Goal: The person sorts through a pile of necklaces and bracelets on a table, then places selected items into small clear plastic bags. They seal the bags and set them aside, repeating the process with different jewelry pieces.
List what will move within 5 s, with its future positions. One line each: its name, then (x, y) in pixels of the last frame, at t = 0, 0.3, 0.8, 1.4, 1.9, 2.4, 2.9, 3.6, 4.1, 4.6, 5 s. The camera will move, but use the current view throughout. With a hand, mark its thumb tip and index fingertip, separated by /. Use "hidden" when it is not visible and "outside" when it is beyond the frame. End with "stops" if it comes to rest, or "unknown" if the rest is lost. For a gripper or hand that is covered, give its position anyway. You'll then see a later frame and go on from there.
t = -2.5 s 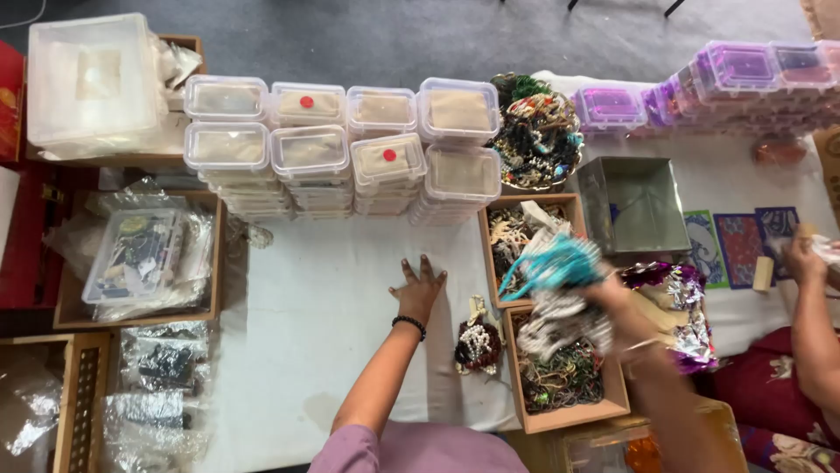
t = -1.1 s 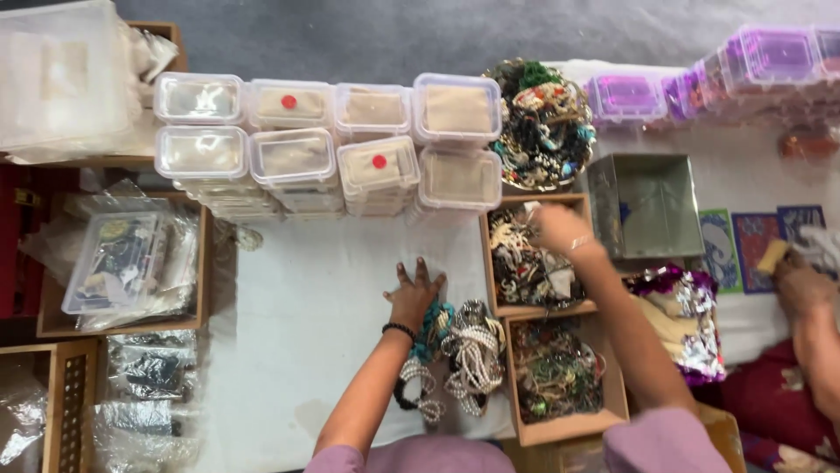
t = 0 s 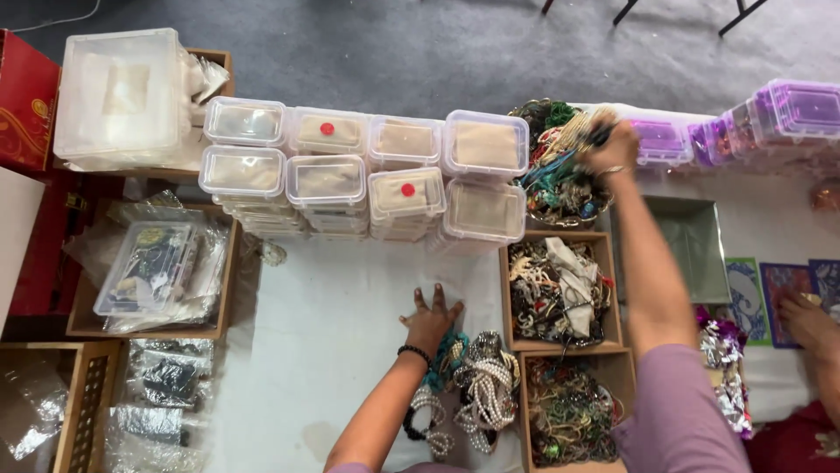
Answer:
bunch of multicolored bead necklaces: (577, 142) (666, 99) (651, 179) (624, 317) (561, 330) (474, 328) stops
bunch of black bead necklaces: hidden hidden hidden hidden hidden (562, 215) (560, 206) (696, 199) (477, 334) stops
left hand: (433, 319)/(460, 300) (432, 324)/(463, 303) (430, 333)/(451, 314) (417, 363)/(436, 333) (418, 348)/(425, 314) (415, 343)/(420, 308) (397, 353)/(419, 308) (409, 355)/(419, 330) (415, 463)/(402, 413) (444, 416)/(433, 374) (309, 330)/(307, 301)
right hand: (575, 151)/(594, 133) (662, 101)/(705, 75) unknown

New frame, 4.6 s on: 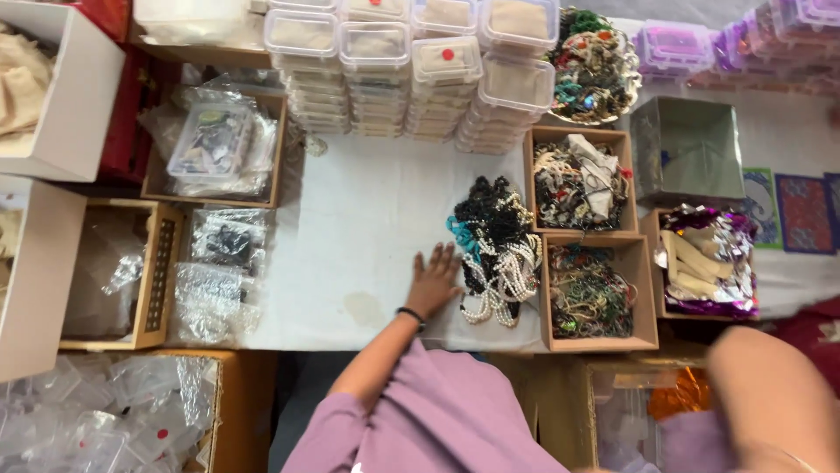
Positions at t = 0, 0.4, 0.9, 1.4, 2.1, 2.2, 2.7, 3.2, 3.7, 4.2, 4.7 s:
white bead strand: (315, 145) (315, 145) (315, 145) (311, 211) (344, 264) (344, 268) (377, 304) (368, 295) (312, 309) (401, 309) (586, 283)
left hand: (463, 287)/(453, 250) (339, 212)/(336, 184) (328, 239)/(326, 227) (320, 281)/(341, 292) (372, 280)/(375, 310) (369, 283)/(372, 310) (377, 272)/(390, 287) (354, 251)/(382, 255) (320, 268)/(344, 274) (389, 275)/(403, 283) (323, 293)/(334, 288)
right hand: outside/(543, 456) (412, 374)/(398, 343) (383, 288)/(378, 272) (316, 238)/(313, 234) (387, 304)/(386, 289) (385, 304)/(382, 292) (380, 310)/(380, 319) (405, 308)/(400, 317) (317, 319)/(314, 305) (409, 283)/(386, 279) (597, 257)/(584, 261)

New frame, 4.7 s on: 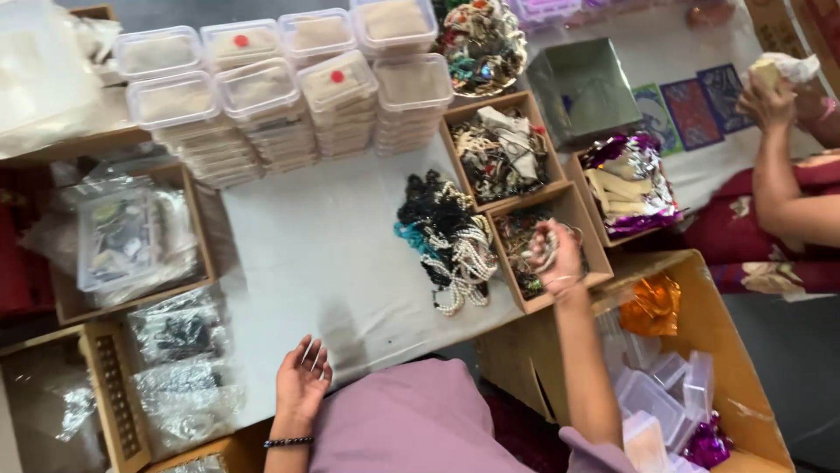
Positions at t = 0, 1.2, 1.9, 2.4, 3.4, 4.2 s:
small clear plastic bag: (72, 407) (66, 437) (40, 396) (303, 316) (299, 321) (124, 231)
left hand: (302, 344)/(312, 335) (110, 414)/(118, 405) (107, 383)/(84, 379) (312, 337)/(309, 328) (318, 341)/(287, 304) (153, 239)/(91, 227)
right hand: (547, 223)/(537, 230) (384, 278)/(391, 282) (387, 276)/(392, 282) (389, 275)/(393, 281) (329, 311)/(332, 306) (166, 222)/(122, 219)

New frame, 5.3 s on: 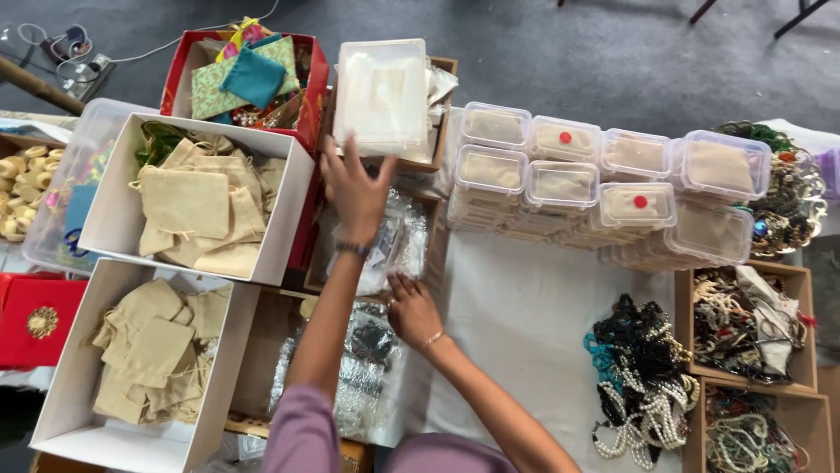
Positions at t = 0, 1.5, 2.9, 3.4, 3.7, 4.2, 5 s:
large translucent hinged plastic box: (382, 96) (372, 101) (400, 127) stops
clear plastic bag: hidden hidden (338, 82) (335, 85) (327, 73) (280, 45) (404, 351)
left hand: (399, 163)/(356, 138) (331, 91)/(302, 50) (342, 98)/(325, 98) (324, 101)/(322, 93) (328, 94)/(300, 78) (275, 76)/(280, 77) (415, 375)/(409, 370)
right hand: (391, 311)/(385, 295) (504, 405)/(497, 397) (498, 408)/(492, 396) (496, 410)/(489, 397) (498, 407)/(492, 396) (500, 415)/(495, 402) (477, 409)/(466, 394)

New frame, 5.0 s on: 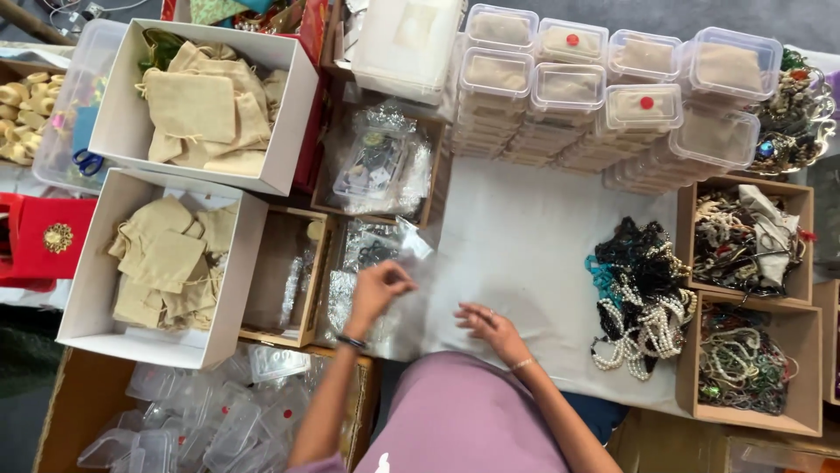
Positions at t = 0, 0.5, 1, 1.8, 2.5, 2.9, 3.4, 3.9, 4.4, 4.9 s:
bunch of black bead necklaces: (639, 267) (639, 267) (639, 267) (639, 267) (639, 267) (639, 267) (639, 267) (639, 267) (639, 267) (616, 279)
clear plastic bag: (404, 263) (425, 264) (375, 198) (343, 202) (334, 234) (358, 270) (412, 274) (463, 252) (489, 266) (488, 261)
clear plastic bag: hidden (452, 291) (469, 234) (467, 197) (451, 189) (430, 202) (456, 206) stops
left hand: (415, 284)/(409, 281) (429, 282)/(439, 278) (367, 236)/(369, 234) (370, 202)/(376, 197) (366, 225)/(372, 223) (352, 287)/(358, 287) (405, 282)/(406, 277) (472, 289)/(478, 277) (479, 311)/(494, 295) (489, 304)/(497, 291)
right hand: (473, 315)/(463, 304) (474, 275)/(474, 269) (486, 240)/(490, 238) (469, 211)/(473, 210) (443, 194)/(453, 194) (416, 213)/(410, 219) (499, 249)/(456, 267) (521, 292)/(528, 279) (626, 315)/(628, 308) (599, 302)/(600, 289)

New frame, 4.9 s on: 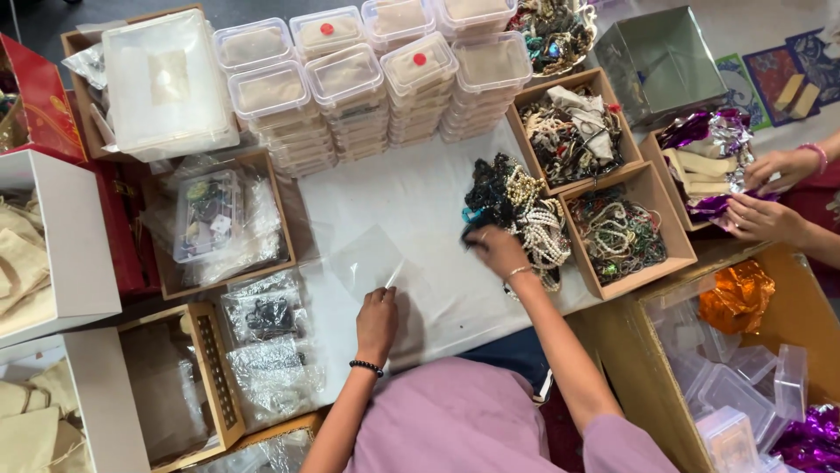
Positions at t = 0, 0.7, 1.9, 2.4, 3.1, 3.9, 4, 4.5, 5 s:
bunch of black bead necklaces: (486, 217) (464, 248) (456, 253) stops
single black bead necklace: hidden hidden (472, 276) (447, 286) (439, 284) (410, 289) (409, 291) (405, 292) (422, 294)
left hand: (391, 303)/(392, 286) (389, 302)/(391, 281) (393, 288)/(392, 287) (386, 285)/(385, 286) (390, 287)/(380, 283) (379, 297)/(375, 284) (381, 295)/(380, 283) (379, 291)/(361, 269) (379, 282)/(369, 258)
right hand: (479, 246)/(473, 234) (513, 194)/(516, 180) (467, 239)/(465, 235) (409, 308)/(393, 281) (409, 308)/(397, 284) (414, 303)/(389, 269) (409, 306)/(392, 275) (402, 292)/(394, 284) (418, 303)/(401, 270)

